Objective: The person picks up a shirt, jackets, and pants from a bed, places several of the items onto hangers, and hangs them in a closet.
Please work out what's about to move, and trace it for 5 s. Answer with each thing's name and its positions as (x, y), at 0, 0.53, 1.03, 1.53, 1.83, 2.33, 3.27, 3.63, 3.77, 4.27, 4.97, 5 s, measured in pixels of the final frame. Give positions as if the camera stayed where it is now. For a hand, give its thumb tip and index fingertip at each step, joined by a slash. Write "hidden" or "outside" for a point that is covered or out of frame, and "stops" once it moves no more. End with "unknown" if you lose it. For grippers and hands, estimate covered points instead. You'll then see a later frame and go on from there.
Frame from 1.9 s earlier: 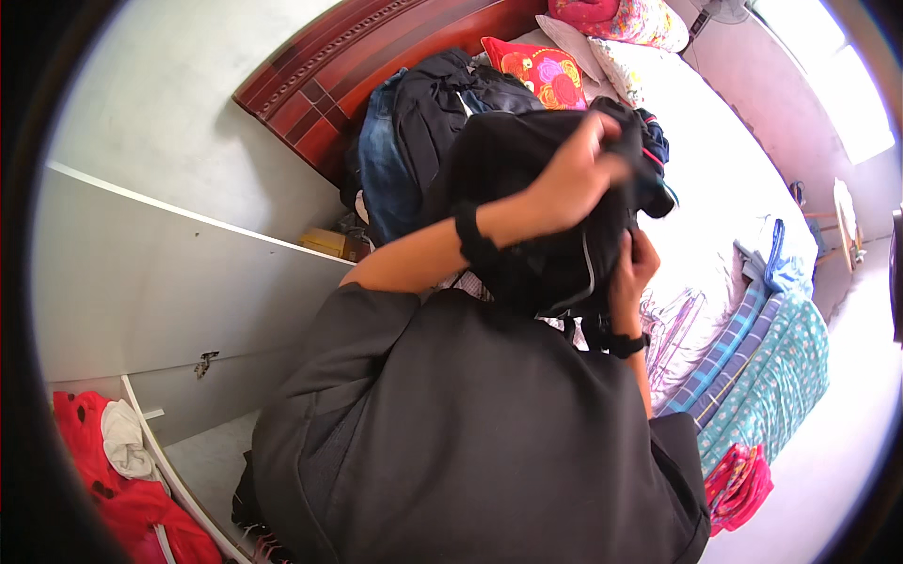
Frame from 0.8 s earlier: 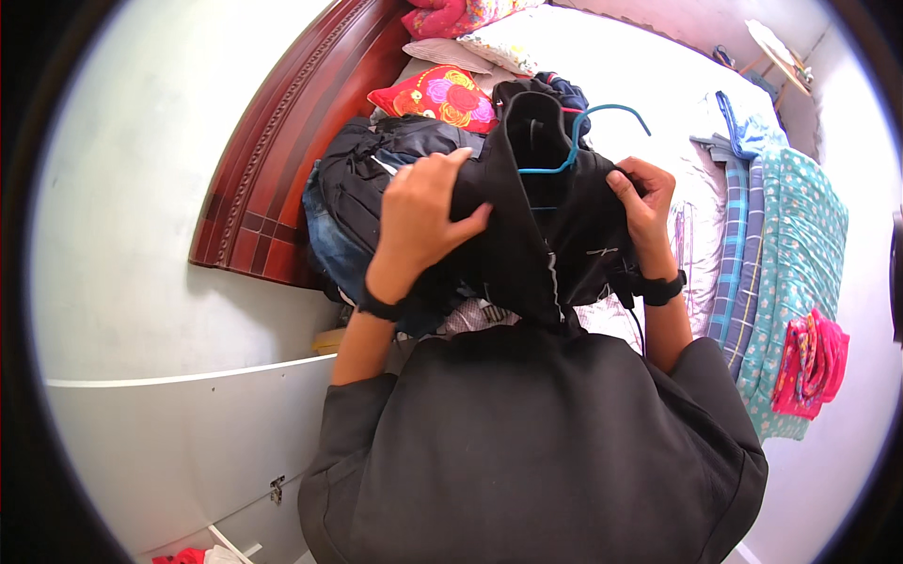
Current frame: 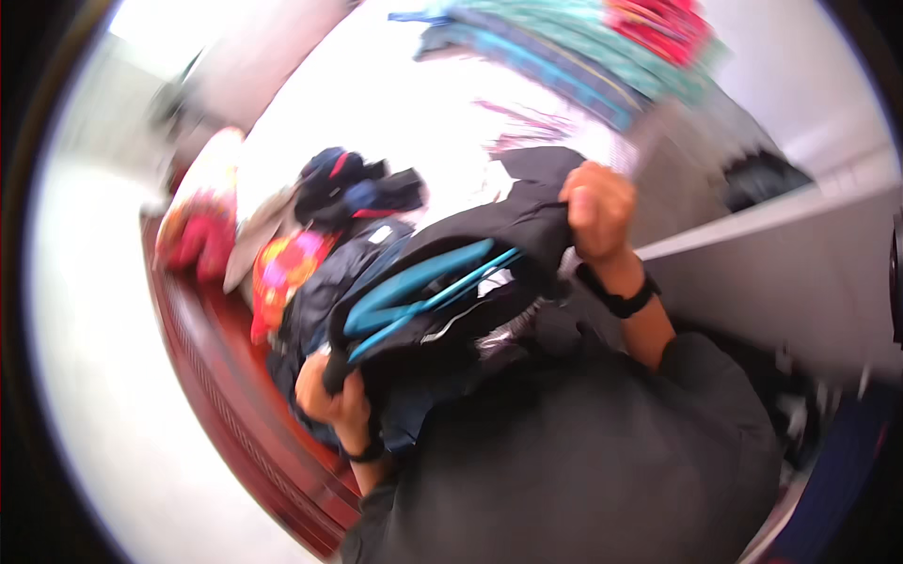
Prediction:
black zip-up jacket: (466, 289) (657, 424) (636, 469) (646, 508) (652, 490) (653, 488) hidden hidden hidden hidden hidden hidden
teal hanger: (437, 293) (636, 447) (641, 489) hidden hidden hidden hidden hidden hidden hidden hidden hidden
pale pink hanger: hidden hidden hidden hidden hidden hidden hidden (513, 161) (513, 161) (497, 169) (495, 223) (499, 220)
left hand: (350, 341)/(332, 335) (578, 423)/(578, 381) (666, 478)/(670, 464) (700, 530)/(701, 520) (717, 516)/(721, 512) (712, 511)/(720, 497) (592, 297)/(584, 294) (487, 296)/(480, 299) (489, 300)/(486, 304) (462, 274)/(452, 274) (379, 332)/(356, 338) (376, 346)/(352, 356)
right hand: (580, 171)/(580, 181) (699, 443)/(685, 452) (630, 502)/(621, 495) (661, 562)/(656, 558) (688, 548)/(682, 546) (700, 535)/(694, 534) (636, 405)/(633, 410) (586, 264)/(590, 261) (568, 230)/(570, 229) (532, 204)/(530, 199) (507, 204)/(513, 211) (508, 201)/(514, 208)

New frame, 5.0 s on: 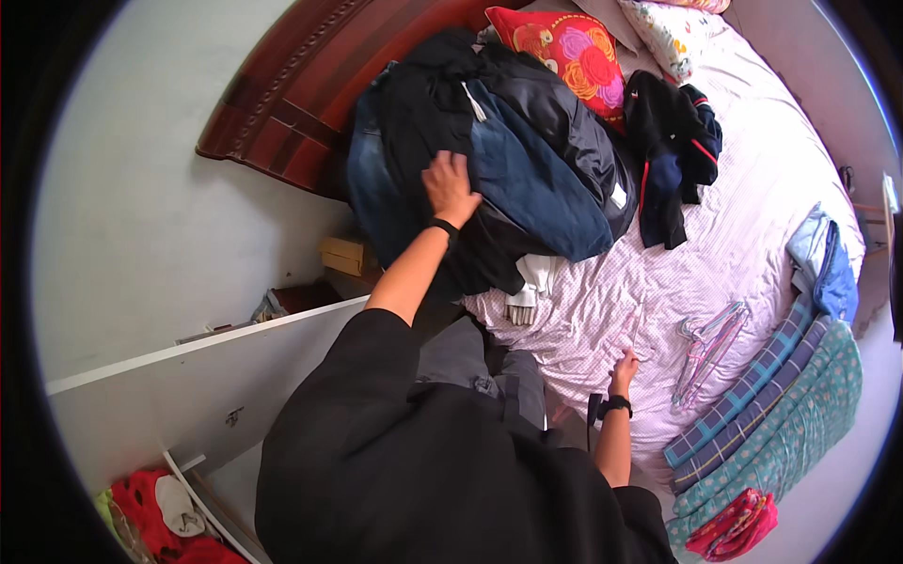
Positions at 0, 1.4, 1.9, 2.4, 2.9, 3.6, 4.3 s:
black pants with white drawstring: (427, 158) (558, 274) (542, 296) (533, 316) (535, 346) (535, 361) (505, 370)
pale pink hanger: (611, 358) (599, 381) (632, 397) (606, 406) (633, 422) (635, 447) (551, 434)
left hand: (474, 188)/(459, 160) (585, 210)/(608, 185) (515, 332)/(524, 332) (508, 272)/(509, 270) (524, 320)/(531, 317) (524, 314)/(536, 319) (558, 330)/(536, 324)
right hand: (626, 340)/(617, 343) (614, 381)/(606, 375) (642, 391)/(633, 382) (621, 360)/(617, 364) (604, 314)/(616, 327) (610, 318)/(619, 332) (528, 346)/(541, 317)

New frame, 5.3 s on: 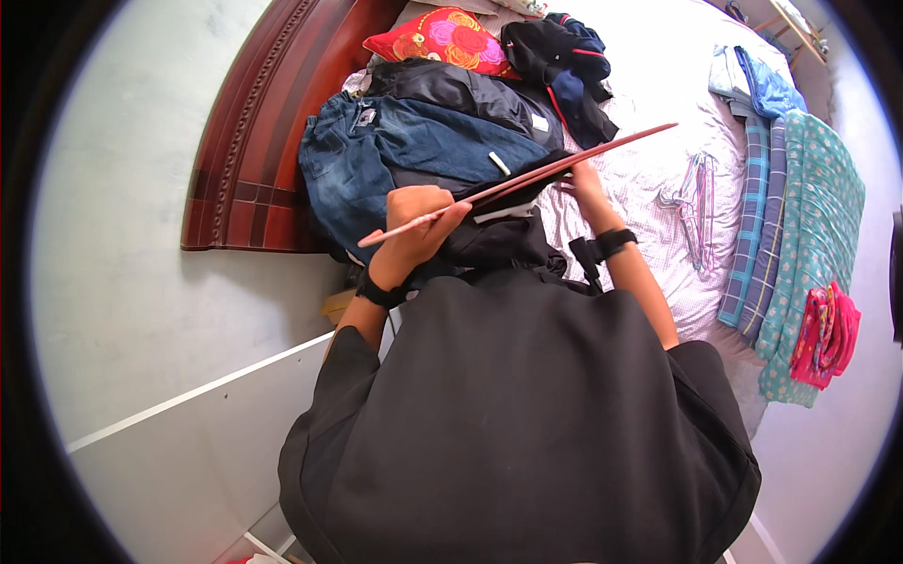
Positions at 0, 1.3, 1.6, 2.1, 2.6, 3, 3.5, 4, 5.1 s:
black pants with white drawstring: (505, 226) (594, 254) (575, 329) (509, 446) (443, 481) (404, 473) (368, 461) (385, 516) hidden
pale pink hanger: (515, 183) (551, 232) (538, 303) (498, 436) (428, 493) (401, 475) (340, 466) hidden hidden
left hand: (464, 196)/(439, 212) (551, 231)/(526, 218) (541, 266)/(551, 256) (538, 415)/(540, 403) (472, 489)/(486, 483) (432, 499)/(443, 486) (377, 500)/(381, 514) (382, 508)/(392, 514) (513, 427)/(525, 418)
right hand: (572, 153)/(560, 158) (630, 275)/(644, 268) (588, 389)/(595, 399) (474, 481)/(490, 482) (415, 495)/(420, 491) (379, 469)/(376, 459) (339, 457)/(342, 448) (372, 545)/(363, 545) (488, 498)/(490, 500)

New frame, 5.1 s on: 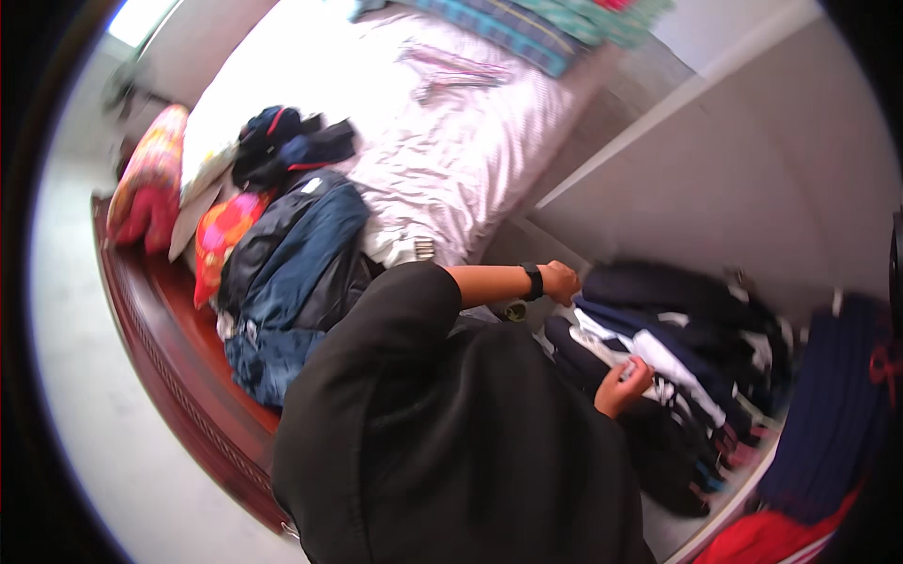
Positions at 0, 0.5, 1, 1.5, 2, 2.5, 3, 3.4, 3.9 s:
blue jeans: (296, 289) (296, 289) (296, 289) (296, 289) (296, 289) (296, 289) (285, 339) (303, 290) (414, 204)
bright pink hanger: hidden hidden (440, 71) (441, 77) (409, 186) (318, 264) (344, 360) (389, 359) (371, 310)
left hand: (566, 309)/(564, 293) (422, 247)/(415, 253) (437, 251)/(423, 245) (439, 225)/(434, 229) (438, 222)/(428, 223) (321, 259)/(338, 266) (336, 375)/(339, 388) (375, 340)/(377, 348) (383, 287)/(387, 299)
right hand: (630, 360)/(632, 358) (458, 181)/(453, 170) (456, 96)/(457, 91) (447, 103)/(452, 94) (423, 196)/(427, 202) (333, 224)/(335, 225) (302, 258)/(294, 250) (371, 170)/(376, 169) (412, 156)/(406, 152)

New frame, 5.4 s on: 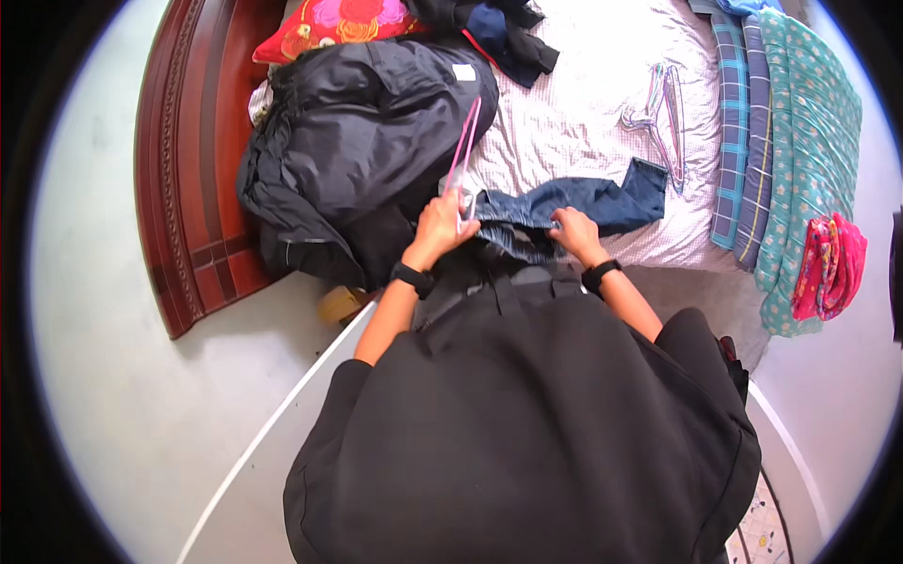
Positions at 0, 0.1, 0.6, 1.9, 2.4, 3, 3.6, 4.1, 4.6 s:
blue jeans: (543, 214) (531, 209) (490, 206) (509, 178) (519, 190) (480, 364) (479, 426) (420, 466) (435, 435)
bright pink hanger: (459, 169) (435, 181) (373, 177) (467, 180) (522, 185) (500, 435) (467, 499) hidden hidden
left hand: (469, 217)/(455, 202) (452, 221)/(437, 205) (357, 192)/(381, 221) (445, 182)/(430, 197) (503, 212)/(512, 186) (435, 407)/(443, 387) (491, 506)/(515, 508) (429, 533)/(429, 527) (435, 510)/(440, 514)
right hand: (547, 220)/(555, 208) (545, 208)/(557, 206) (501, 181)/(521, 162) (564, 141)/(551, 122) (557, 207)/(579, 188) (518, 452)/(536, 462) (438, 485)/(456, 479) (392, 510)/(386, 517) (419, 520)/(416, 520)

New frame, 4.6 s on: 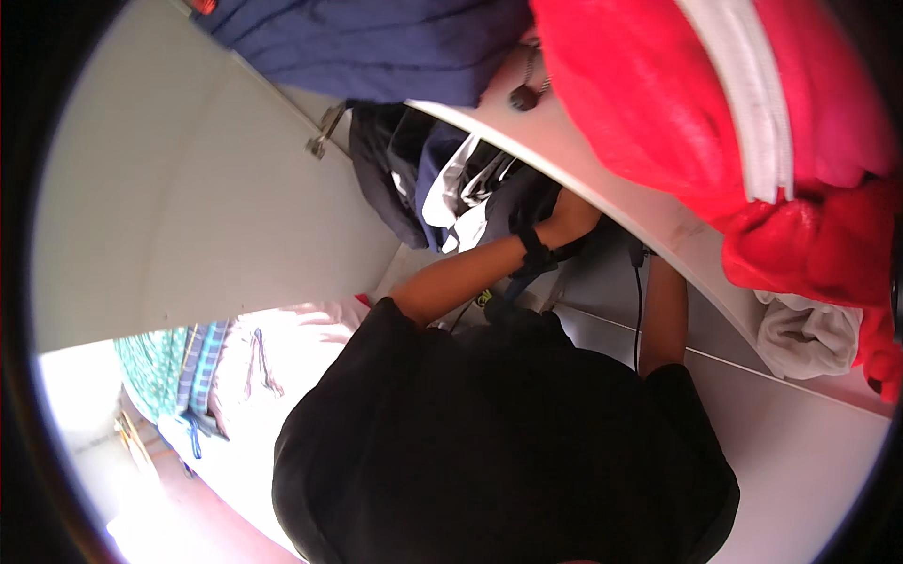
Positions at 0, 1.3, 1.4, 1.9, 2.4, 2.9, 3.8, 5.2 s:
blue jeans: (557, 261) hidden hidden hidden (472, 368) (472, 368) hidden hidden
purple hanger: hidden (247, 393) (247, 393) (252, 390) (289, 421) (347, 446) (353, 517) (401, 557)
black coat with shiny lining: (397, 513) (397, 513) (397, 513) (397, 513) (397, 513) (397, 513) (397, 513) (416, 532)
left hand: (607, 195)/(609, 176) (378, 420)/(386, 420) (376, 420)/(384, 419) (370, 392)/(378, 392) (342, 406)/(348, 409) (363, 413)/(372, 419) (357, 466)/(355, 484) (403, 522)/(399, 512)
right hand: (660, 166)/(672, 160) (297, 380)/(298, 377) (296, 377)/(297, 373) (274, 366)/(272, 364) (301, 390)/(299, 391) (353, 400)/(349, 407) (354, 472)/(348, 473) (370, 508)/(366, 512)

